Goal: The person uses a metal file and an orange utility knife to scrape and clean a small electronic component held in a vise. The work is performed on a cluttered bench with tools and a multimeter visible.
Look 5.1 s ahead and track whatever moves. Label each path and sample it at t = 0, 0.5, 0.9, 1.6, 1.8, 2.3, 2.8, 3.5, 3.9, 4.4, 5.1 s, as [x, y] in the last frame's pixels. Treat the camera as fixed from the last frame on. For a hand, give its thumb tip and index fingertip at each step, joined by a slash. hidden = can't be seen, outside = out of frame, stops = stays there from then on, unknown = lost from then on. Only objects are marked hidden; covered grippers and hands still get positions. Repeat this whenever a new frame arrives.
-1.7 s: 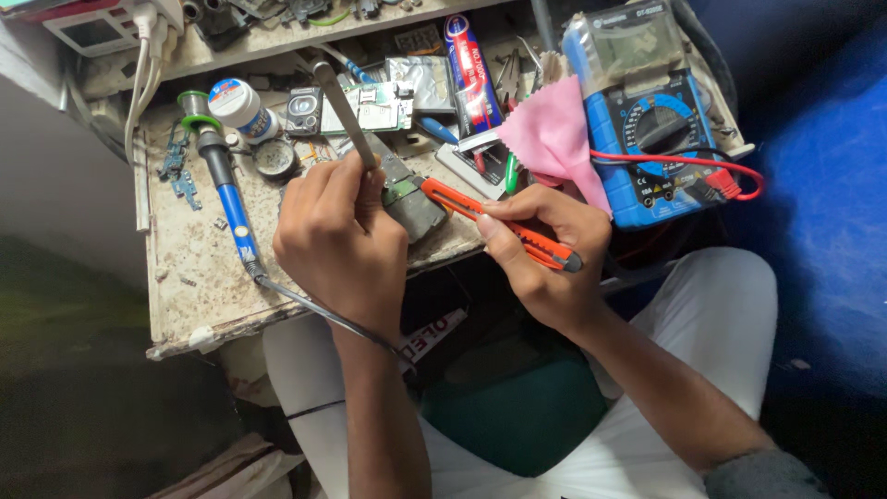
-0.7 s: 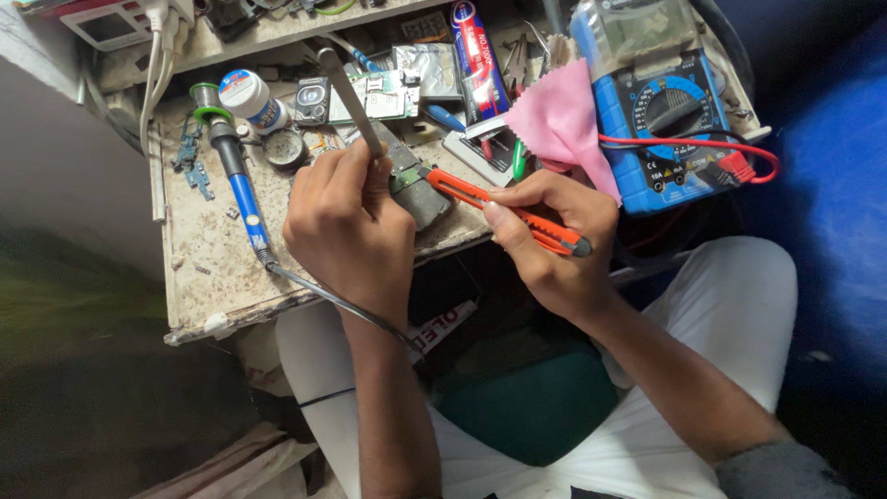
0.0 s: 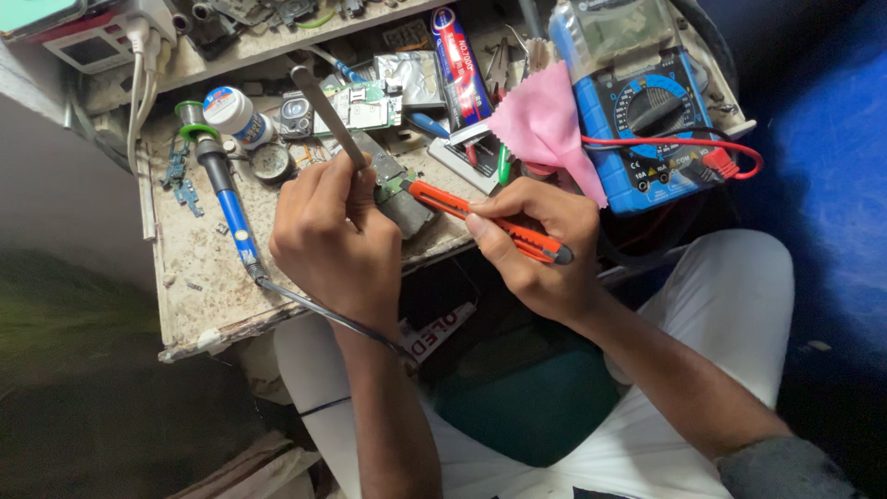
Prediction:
orange utility knife: [489, 222] [488, 221] [501, 215] [496, 219] [492, 218] [494, 219] [496, 216] [507, 204] [503, 213] [490, 177] [448, 179]
metal tweezers: [330, 118] [329, 116] [339, 119] [373, 129] [371, 130] [374, 126] [376, 113] [356, 106] [346, 104] [342, 103] [350, 102]
right hand: [479, 218]/[482, 212] [477, 216]/[480, 210] [462, 203]/[472, 180] [465, 197]/[468, 185] [463, 197]/[465, 182] [468, 200]/[471, 188] [467, 198]/[470, 186] [473, 187]/[477, 179] [465, 198]/[468, 188] [476, 178]/[453, 158] [425, 121]/[421, 99]

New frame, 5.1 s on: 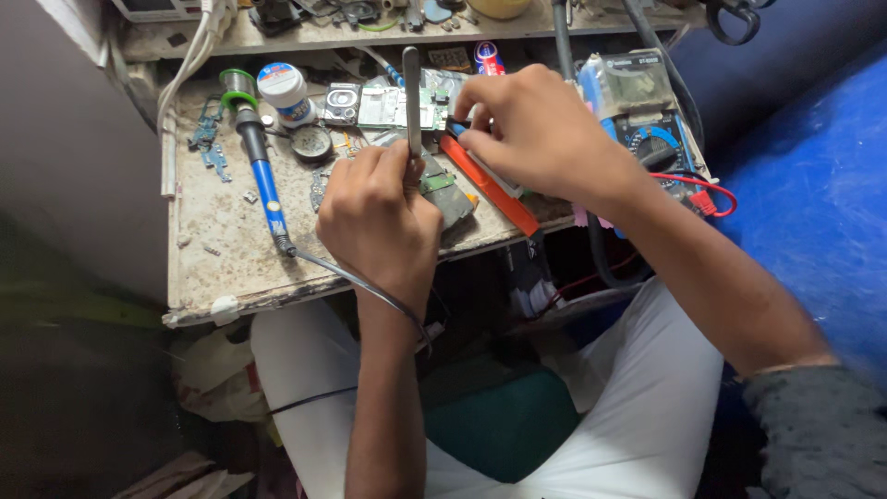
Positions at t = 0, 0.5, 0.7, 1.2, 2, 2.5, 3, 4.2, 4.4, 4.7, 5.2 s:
blue and white toothbrush: [459, 129] [453, 122] [473, 121] [522, 93] [529, 180] [518, 241] [532, 241] [525, 238] [535, 238] [524, 239] [519, 248]
right hand: [466, 134]/[464, 115] [464, 130]/[458, 92] [498, 130]/[499, 106] [576, 88]/[585, 82] [514, 189]/[515, 157] [521, 253]/[514, 238] [541, 243]/[520, 241] [538, 232]/[517, 234] [546, 225]/[525, 228] [541, 237]/[521, 237] [532, 247]/[515, 244]

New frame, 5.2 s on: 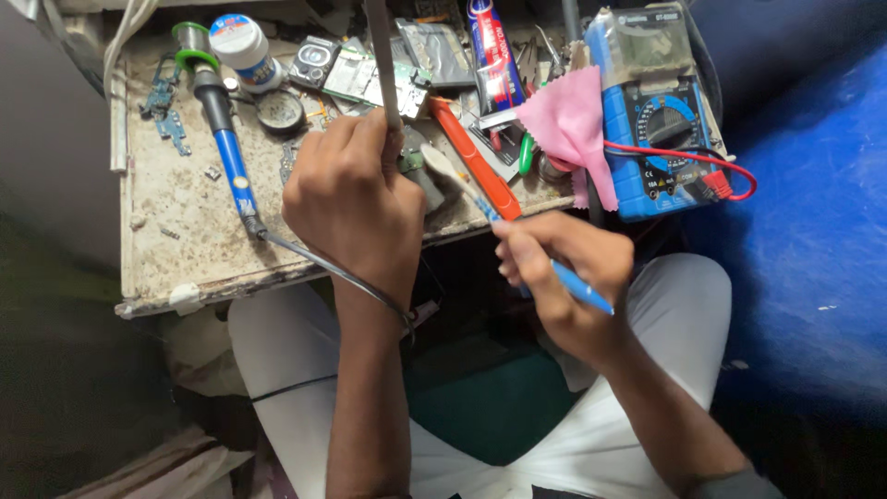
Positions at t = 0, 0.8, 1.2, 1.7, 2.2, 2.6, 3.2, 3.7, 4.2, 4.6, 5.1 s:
orange utility knife: [474, 159] [474, 159] [474, 159] [474, 159] [474, 159] [474, 159] [474, 159] [474, 159] [472, 135] [501, 132] [490, 243]
metal tweezers: [383, 62] [386, 64] [387, 63] [380, 67] [385, 70] [383, 67] [382, 70] [384, 73] [398, 66] [387, 76] [377, 82]
blue and white toothbrush: [510, 233] [518, 242] [524, 235] [490, 217] [518, 221] [497, 243] [469, 41] [445, 73] stops
left hand: [386, 142]/[389, 126] [383, 133]/[383, 123] [388, 142]/[390, 133] [389, 137]/[389, 132] [388, 141]/[388, 135] [389, 140]/[389, 131] [388, 145]/[390, 129] [392, 141]/[392, 126] [409, 140]/[406, 120] [401, 145]/[397, 129] [394, 151]/[391, 138]
right hand: [524, 232]/[505, 228] [520, 235]/[499, 229] [532, 234]/[509, 231] [503, 225]/[486, 219] [522, 233]/[500, 227] [517, 243]/[498, 240] [509, 153]/[485, 80] [470, 86]/[470, 59] [486, 163]/[493, 134] [534, 184]/[529, 147] [510, 230]/[485, 218]

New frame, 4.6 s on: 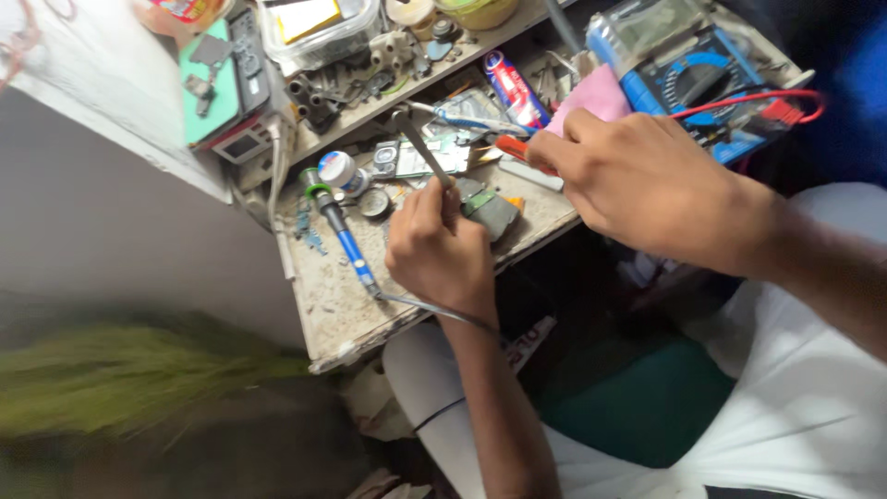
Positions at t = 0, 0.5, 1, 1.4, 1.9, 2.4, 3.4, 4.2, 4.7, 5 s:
orange utility knife: [524, 152] [548, 245] [559, 237] [589, 178] [572, 175] [576, 180] [574, 176] [583, 188] [591, 193] [583, 193]
metal tweezers: [423, 150] [418, 156] [414, 187] [403, 154] [405, 156] [411, 158] [431, 172] [409, 156] [422, 158] [425, 154]
left hand: [449, 194]/[443, 183] [447, 199]/[441, 191] [441, 214]/[444, 198] [439, 206]/[441, 196] [445, 201]/[445, 195] stops
right hand: [565, 184]/[550, 156] [562, 228]/[535, 226] [561, 247]/[544, 226] [552, 197]/[551, 182] [573, 188]/[547, 181] [568, 190]/[550, 181] [582, 187]/[552, 179] [561, 198]/[562, 186] [579, 192]/[563, 189] [568, 194]/[562, 188]

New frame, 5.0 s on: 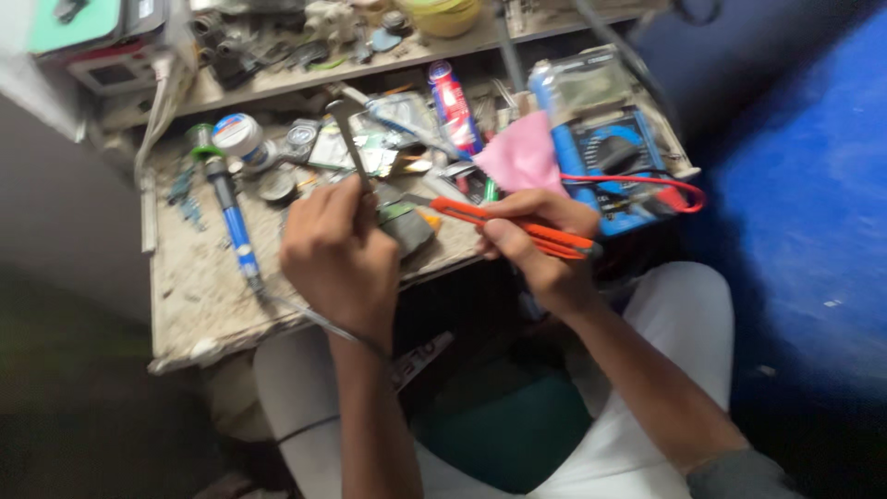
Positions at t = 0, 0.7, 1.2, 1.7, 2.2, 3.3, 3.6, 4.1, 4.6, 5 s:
orange utility knife: [513, 229] [503, 246] [495, 250] [495, 251] [485, 261] [483, 270] [485, 266] [489, 263] stops
metal tweezers: [352, 147] [352, 147] [350, 144] [350, 143] [333, 148] [344, 155] [347, 153] [347, 152] stops
right hand: [496, 225]/[490, 217] [472, 240]/[477, 235] [467, 240]/[470, 235] [468, 241]/[474, 236] [458, 252]/[463, 232] [450, 260]/[457, 243] [450, 259]/[457, 243] [453, 251]/[461, 238] [452, 244]/[455, 234] [453, 239]/[456, 226]

